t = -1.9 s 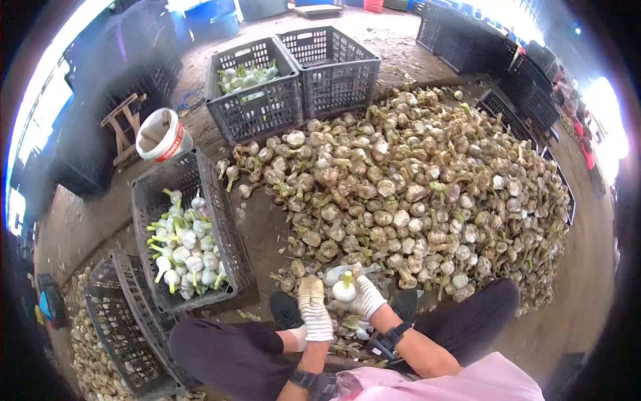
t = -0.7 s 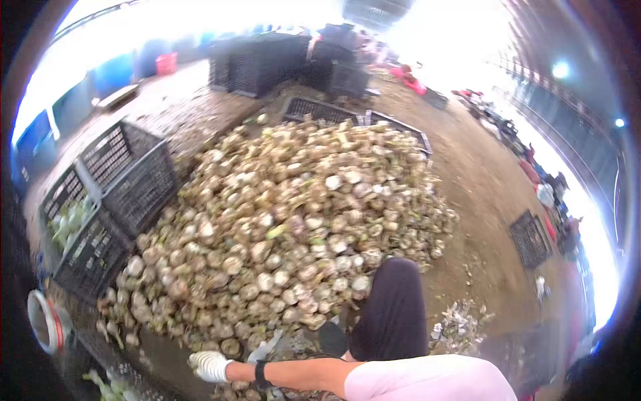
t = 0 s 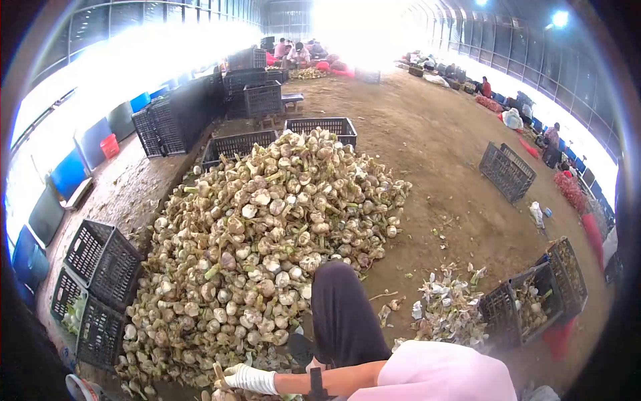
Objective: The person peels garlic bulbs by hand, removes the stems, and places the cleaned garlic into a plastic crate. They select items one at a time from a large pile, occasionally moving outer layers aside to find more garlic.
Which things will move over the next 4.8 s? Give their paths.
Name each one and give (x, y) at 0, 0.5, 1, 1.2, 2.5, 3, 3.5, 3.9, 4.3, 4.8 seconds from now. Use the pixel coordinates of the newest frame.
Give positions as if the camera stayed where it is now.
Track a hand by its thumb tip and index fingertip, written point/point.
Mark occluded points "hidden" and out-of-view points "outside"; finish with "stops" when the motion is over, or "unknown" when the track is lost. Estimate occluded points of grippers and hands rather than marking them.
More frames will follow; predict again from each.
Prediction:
garlic bulb with stem: (222, 391) outside outside (221, 400) (232, 400) outside outside outside stops
left hand: (224, 386)/(217, 380) outside/(212, 397) outside/(212, 398) (222, 400)/(213, 395) (236, 396)/(229, 395) outside outside outside stops
right hand: (218, 381)/(223, 387) (226, 391)/(222, 390) (220, 389)/(221, 391) (223, 387)/(222, 387) (246, 400)/(236, 398) outside outside outside (241, 398)/(225, 387) (241, 394)/(237, 389)

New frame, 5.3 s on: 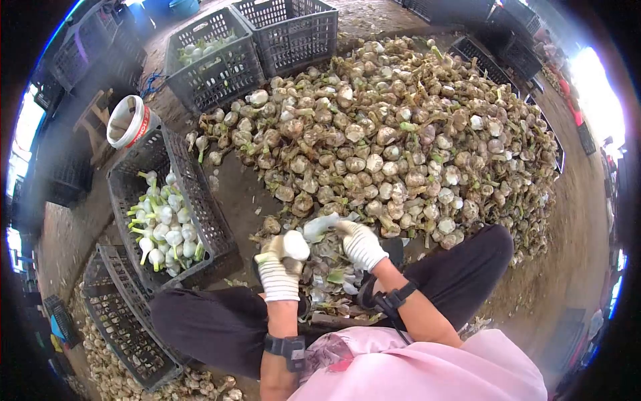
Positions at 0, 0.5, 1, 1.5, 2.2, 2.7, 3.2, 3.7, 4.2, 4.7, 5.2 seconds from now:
garlic bulb with stem: hidden hidden (276, 240) (323, 257) (319, 256) (328, 253) (312, 256) (321, 252) (329, 258) (309, 247) (314, 257)
left hand: (267, 237)/(274, 238) (233, 253)/(241, 254) (265, 238)/(274, 230) (333, 257)/(316, 232) (334, 257)/(313, 234) (333, 254)/(323, 236) (291, 238)/(315, 238) (305, 238)/(312, 238) (323, 246)/(319, 248) (293, 237)/(299, 237) (304, 239)/(312, 243)
right hand: (346, 237)/(336, 228) (284, 245)/(279, 235) (295, 236)/(291, 222) (340, 240)/(333, 237) (342, 239)/(332, 234) (340, 244)/(334, 239) (334, 255)/(326, 241) (342, 253)/(330, 245) (343, 246)/(337, 238) (341, 257)/(340, 233) (348, 251)/(333, 232)

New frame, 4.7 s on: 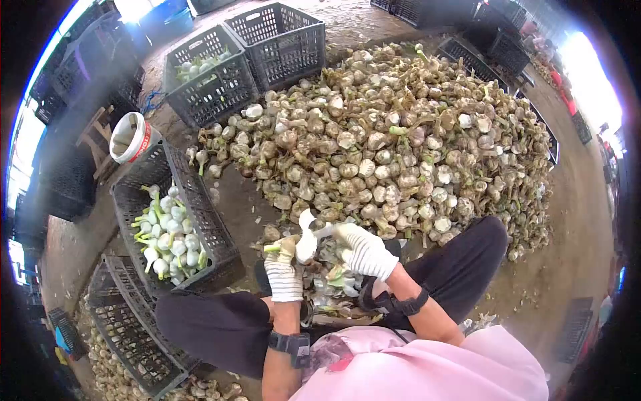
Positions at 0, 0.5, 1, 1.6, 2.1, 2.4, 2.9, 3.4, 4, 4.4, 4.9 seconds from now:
garlic bulb with stem: (304, 248) (309, 256) (306, 265) (296, 251) hidden hidden hidden hidden hidden hidden hidden
garlic bulb with stem: hidden hidden hidden hidden hidden (289, 264) (299, 247) (318, 253) (313, 258) (319, 254) (320, 254)
left hand: (289, 239)/(295, 239) (299, 239)/(307, 244) (294, 249)/(298, 253) (278, 241)/(281, 249) (241, 257)/(248, 258) (251, 261)/(256, 262) (301, 245)/(294, 231) (318, 252)/(311, 235) (292, 241)/(313, 245) (319, 250)/(308, 235) (314, 245)/(313, 240)
right hand: (336, 257)/(334, 234) (342, 250)/(326, 232) (332, 274)/(322, 272) (340, 239)/(336, 227) (287, 256)/(286, 251) (288, 264)/(282, 258) (313, 233)/(309, 229) (345, 245)/(332, 237) (331, 250)/(322, 242) (332, 256)/(325, 251) (339, 254)/(328, 244)

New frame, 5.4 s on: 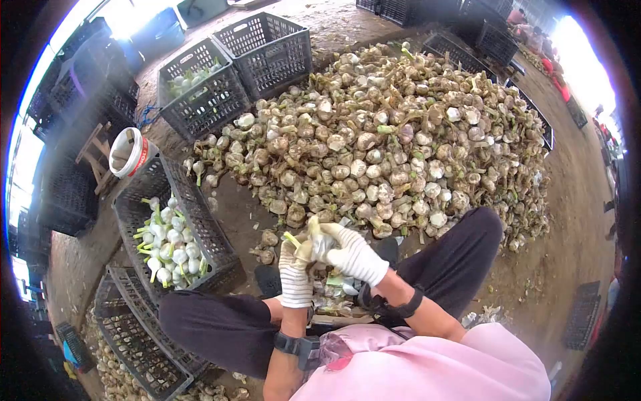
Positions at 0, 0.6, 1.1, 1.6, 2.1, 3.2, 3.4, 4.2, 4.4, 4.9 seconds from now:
garlic bulb with stem: (309, 251) (301, 253) (295, 256) (304, 257) (307, 255) (297, 246) (298, 247) (299, 253) (292, 251) (283, 255)
left hand: (303, 243)/(305, 238) (299, 243)/(298, 237) (287, 243)/(285, 243) (299, 245)/(297, 244) (311, 245)/(302, 242) (289, 237)/(297, 235) (291, 238)/(298, 237) (285, 243)/(294, 242) (271, 242)/(282, 241) (265, 248)/(275, 246)
right hand: (325, 248)/(319, 229) (314, 256)/(313, 228) (320, 245)/(318, 236) (318, 255)/(316, 249) (317, 256)/(319, 251) (309, 241)/(305, 240) (306, 243)/(306, 240) (330, 243)/(326, 243) (336, 251)/(328, 241) (315, 291)/(317, 286)

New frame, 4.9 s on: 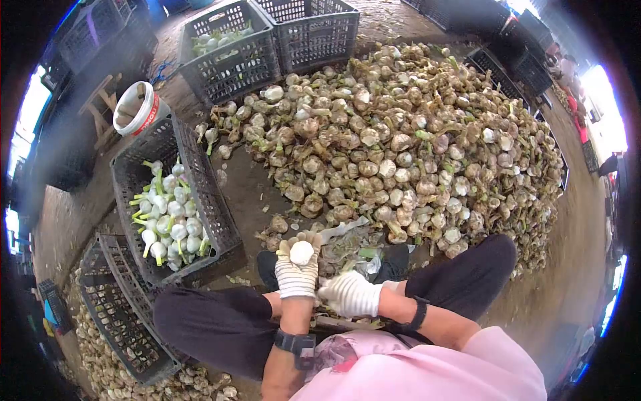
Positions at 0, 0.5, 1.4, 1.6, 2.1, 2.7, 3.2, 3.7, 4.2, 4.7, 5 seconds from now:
garlic bulb with stem: (301, 253) (297, 190) hidden hidden hidden hidden hidden hidden hidden hidden hidden
garlic bulb with stem: (273, 243) (273, 243) (277, 235) (293, 241) (338, 256) (343, 260) (342, 260) (339, 255) (326, 257) (333, 258) (333, 252)
left hand: (282, 241)/(294, 242) (276, 243)/(281, 247) (255, 250)/(261, 250) (274, 238)/(289, 229) (357, 259)/(335, 237) (360, 266)/(352, 246) (365, 266)/(343, 240) (358, 261)/(337, 239) (308, 238)/(331, 244) (320, 243)/(333, 241) (329, 242)/(330, 236)
right hand: (331, 296)/(333, 291) (303, 184)/(299, 180) (275, 239)/(269, 227) (305, 247)/(300, 222) (361, 245)/(354, 245) (360, 259)/(353, 252) (360, 249)/(352, 245) (368, 254)/(354, 243) (353, 253)/(345, 235) (362, 263)/(355, 265) (348, 267)/(346, 263)

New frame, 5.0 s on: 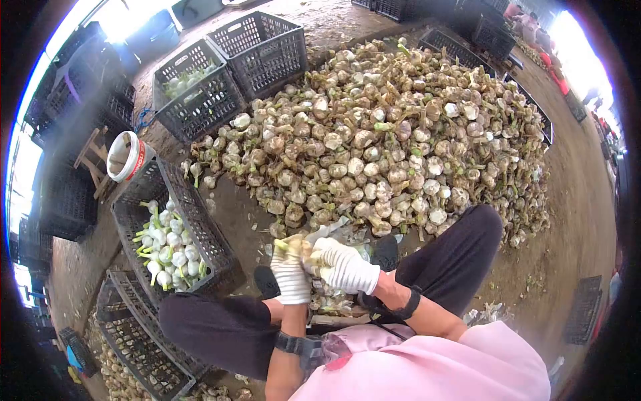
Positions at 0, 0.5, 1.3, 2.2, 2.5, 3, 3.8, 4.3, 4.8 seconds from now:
garlic bulb with stem: (306, 251) (304, 253) (308, 257) (303, 246) (299, 249) (295, 248) (291, 247) (296, 250) (292, 254)
left hand: (296, 240)/(299, 236) (291, 239)/(302, 237) (311, 247)/(307, 247) (293, 240)/(295, 234) (284, 243)/(288, 236) (281, 244)/(282, 238) (279, 242)/(281, 238) (281, 244)/(283, 241) (281, 246)/(285, 243)
right hand: (318, 261)/(315, 257) (313, 246)/(311, 237) (322, 254)/(313, 241) (313, 258)/(310, 251) (324, 246)/(317, 237) (313, 244)/(310, 236) (306, 242)/(303, 238) (308, 252)/(304, 245) (300, 267)/(300, 270)

